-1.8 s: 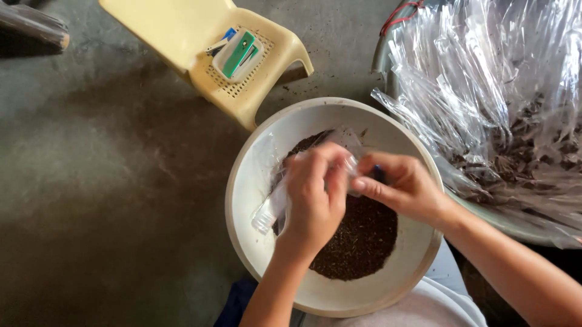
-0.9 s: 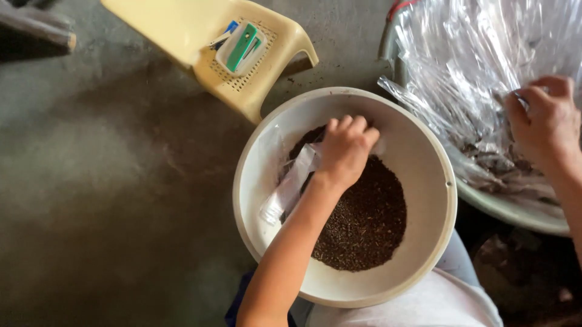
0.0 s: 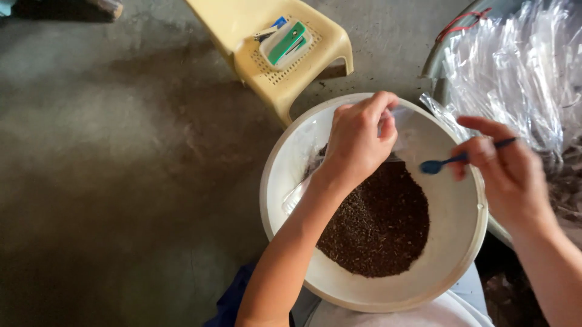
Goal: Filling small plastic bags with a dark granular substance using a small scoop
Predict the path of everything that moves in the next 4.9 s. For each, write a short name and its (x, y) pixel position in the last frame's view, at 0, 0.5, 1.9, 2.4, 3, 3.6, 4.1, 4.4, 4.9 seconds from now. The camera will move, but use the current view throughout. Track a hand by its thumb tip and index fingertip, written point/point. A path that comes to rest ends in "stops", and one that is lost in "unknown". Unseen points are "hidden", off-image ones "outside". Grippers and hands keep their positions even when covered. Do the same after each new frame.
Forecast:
small blue scoop: (466, 156) (366, 189) hidden (526, 165) (458, 152) (478, 206) outside (576, 183) (406, 175)
small clear plastic bag: (398, 132) (385, 187) (380, 191) (419, 153) (429, 170) (446, 181) (569, 154) hidden hidden
small clear plastic bag: hidden hidden hidden hidden hidden hidden hidden (425, 173) (459, 252)
left hand: (388, 119)/(393, 115) (394, 196)/(379, 186) (410, 194)/(382, 172) (369, 151)/(380, 149) (418, 156)/(428, 155) (428, 155)/(426, 158) (415, 170)/(438, 176) (424, 163)/(421, 169) (473, 257)/(433, 239)
right hand: (476, 139)/(460, 123) (382, 171)/(377, 170) (384, 207)/(376, 194) (515, 163)/(476, 175) (429, 159)/(433, 155) (456, 204)/(450, 204) outside outside/(561, 163) (396, 181)/(402, 191)

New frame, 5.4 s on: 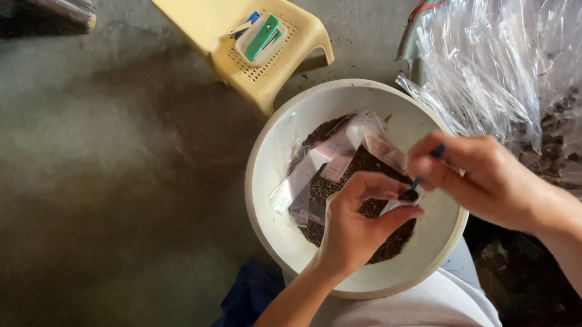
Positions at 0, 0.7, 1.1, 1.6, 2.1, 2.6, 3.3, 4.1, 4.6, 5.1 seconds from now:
small blue scoop: (425, 169) (560, 85) (493, 106) (439, 123) (430, 135) (572, 122) (379, 147) (432, 143) (499, 137) (390, 127)
small clear plastic bag: (400, 204) (452, 129) (396, 173) (406, 138) (394, 153) (544, 106) hidden hidden hidden hidden
small clear plastic bag: hidden hidden hidden hidden hidden hidden (346, 220) (374, 169) (401, 136) (376, 131)
left hand: (417, 211)/(397, 193) (411, 170)/(415, 177) (373, 159)/(387, 144) (387, 155)/(403, 159) (378, 127)/(379, 131) (393, 164)/(399, 167) (367, 222)/(330, 212) (393, 169)/(364, 148) (350, 140)/(360, 139) (383, 161)/(377, 164)
right hand: (428, 158)/(418, 171) (545, 96)/(492, 116) (405, 180)/(410, 180) (409, 123)/(421, 125) (407, 144)/(399, 141) (548, 114)/(557, 112) (368, 173)/(368, 178) (381, 187)/(383, 191) (465, 149)/(447, 147) (382, 137)/(375, 126)

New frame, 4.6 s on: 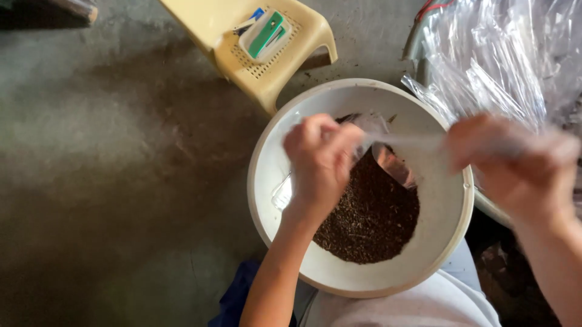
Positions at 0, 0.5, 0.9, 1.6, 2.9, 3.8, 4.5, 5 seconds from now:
small blue scoop: (509, 147) (397, 133) (409, 154) (431, 194) (391, 161) (526, 91) (393, 167) (414, 167)
small clear plastic bag: (409, 143) (384, 137) (375, 159) (358, 144) hidden hidden hidden hidden
small clear plastic bag: hidden hidden hidden hidden (345, 215) (414, 135) (365, 165) (377, 168)
left hand: (357, 145)/(367, 144) (390, 167)/(383, 170) (374, 144)/(370, 137) (294, 92)/(301, 99) (366, 219)/(345, 214) (380, 169)/(389, 174) (362, 154)/(368, 151) (356, 151)/(355, 154)
right hand: (473, 158)/(455, 156) (389, 143)/(382, 131) (378, 161)/(375, 154) (419, 172)/(415, 174) (384, 151)/(384, 172) (474, 96)/(468, 106) (377, 168)/(379, 163) (391, 167)/(385, 160)

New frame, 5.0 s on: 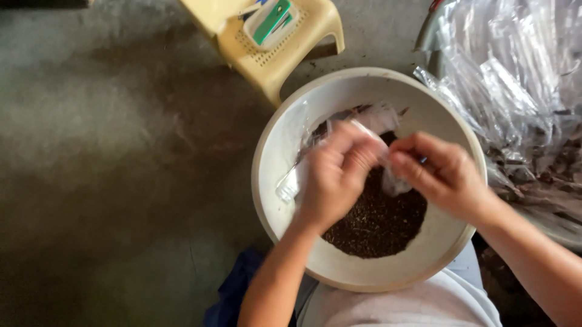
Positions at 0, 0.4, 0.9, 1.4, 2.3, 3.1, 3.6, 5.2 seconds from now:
small blue scoop: (423, 161) (568, 116) (417, 162) (398, 145) (447, 136) (390, 221) (400, 239) hidden
small clear plastic bag: hidden hidden (402, 133) (378, 138) (386, 197) (353, 173) (363, 177) hidden
left hand: (365, 143)/(364, 146) (411, 170)/(419, 177) (395, 136)/(401, 129) (375, 145)/(378, 133) (402, 189)/(380, 160) (325, 123)/(332, 123) (372, 162)/(365, 156) (385, 133)/(387, 131)
right hand: (399, 160)/(392, 152) (539, 102)/(540, 105) (422, 155)/(406, 121) (380, 157)/(366, 126) (452, 130)/(425, 144) (393, 200)/(366, 197) (400, 212)/(372, 198) (546, 93)/(525, 85)

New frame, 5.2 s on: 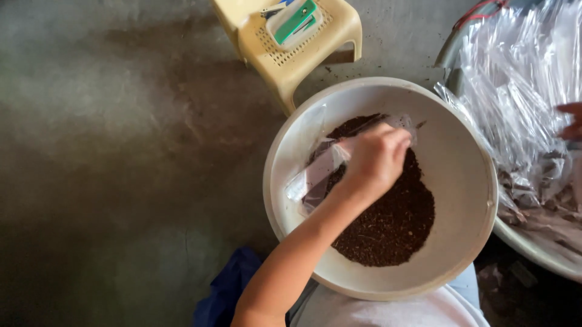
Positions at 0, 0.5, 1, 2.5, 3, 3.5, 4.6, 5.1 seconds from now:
small blue scoop: hidden (386, 166) (438, 175) (431, 235) (444, 154) (451, 173) (390, 160) (443, 178)
small clear plastic bag: (403, 132) (362, 243) (400, 207) (385, 185) (408, 162) (400, 129) hidden hidden
small clear plastic bag: hidden hidden hidden hidden hidden hidden (367, 244) (408, 226)
left hand: (403, 146)/(406, 144) (379, 249)/(353, 238) (421, 213)/(402, 200) (376, 155)/(389, 141) (404, 164)/(408, 152) (370, 92)/(378, 92) (386, 249)/(351, 238) (423, 224)/(402, 199)
right hand: (564, 124)/(542, 114) (387, 163)/(375, 164) (438, 168)/(430, 175) (427, 198)/(402, 184) (416, 161)/(410, 155) (429, 167)/(422, 170) (390, 177)/(391, 181) (449, 167)/(434, 183)

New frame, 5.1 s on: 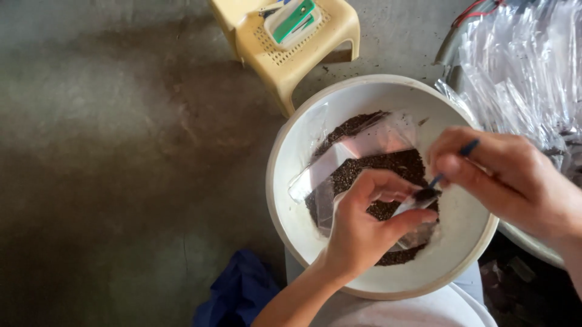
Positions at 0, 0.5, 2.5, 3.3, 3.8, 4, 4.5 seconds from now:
small blue scoop: (448, 168) hidden hidden (414, 163) (417, 191) (419, 205) (423, 243)
small clear plastic bag: (414, 218) (447, 169) hidden hidden hidden hidden hidden
small clear plastic bag: hidden hidden (406, 123) (378, 213) (411, 167) (435, 168) (386, 175)
left hand: (429, 215)/(407, 191) (477, 197)/(452, 128) (401, 147)/(407, 145) (404, 220)/(378, 210) (465, 169)/(438, 143) (484, 184)/(458, 140) (388, 137)/(389, 126)
right hand: (456, 157)/(439, 174) (434, 186)/(420, 172) unknown

